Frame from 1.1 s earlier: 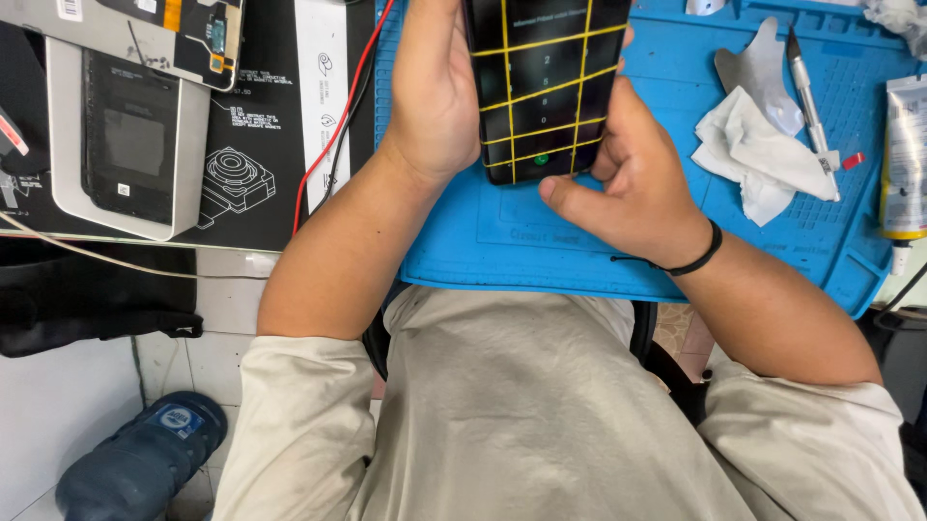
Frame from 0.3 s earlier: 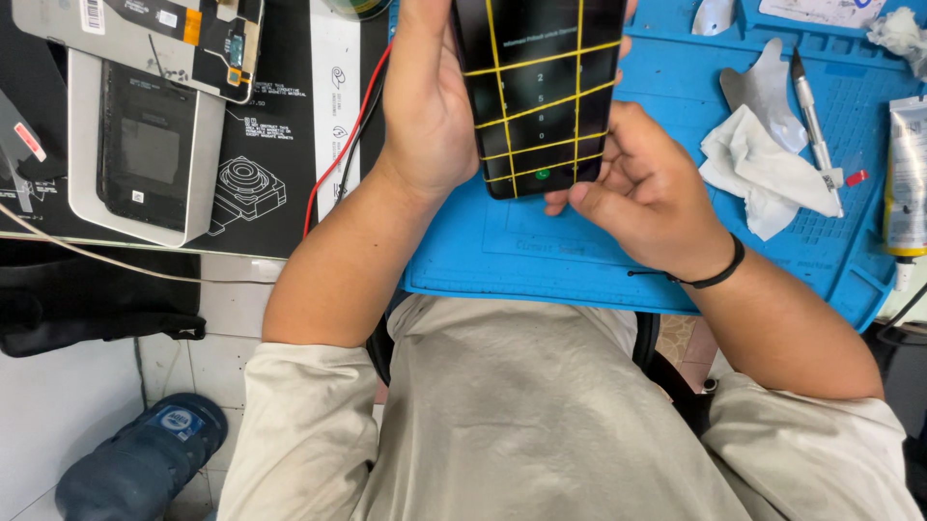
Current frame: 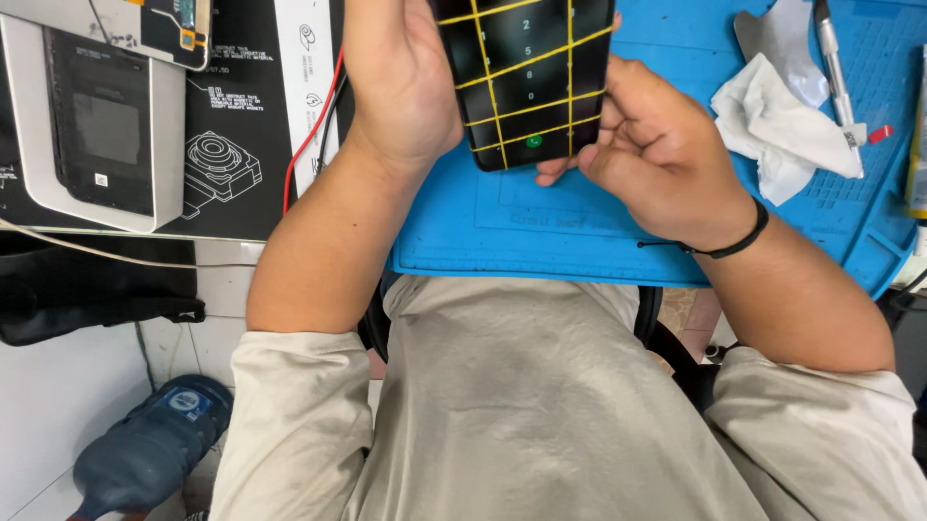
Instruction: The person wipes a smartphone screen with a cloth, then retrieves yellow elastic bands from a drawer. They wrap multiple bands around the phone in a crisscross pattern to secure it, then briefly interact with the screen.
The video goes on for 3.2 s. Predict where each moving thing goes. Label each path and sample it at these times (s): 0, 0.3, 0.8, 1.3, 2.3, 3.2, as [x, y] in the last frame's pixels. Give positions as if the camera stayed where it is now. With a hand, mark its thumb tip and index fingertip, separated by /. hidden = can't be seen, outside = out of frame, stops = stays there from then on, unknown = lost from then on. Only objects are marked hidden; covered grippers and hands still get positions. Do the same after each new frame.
smartphone wrapped in yellow elastic bands: [524, 35] [525, 41] [534, 28] [521, 39] outside outside
right hand: [583, 153]/[550, 71] [571, 151]/[550, 85] [572, 141]/[600, 22] [588, 137]/[627, 1] [648, 85]/[680, 27] [636, 173]/outside

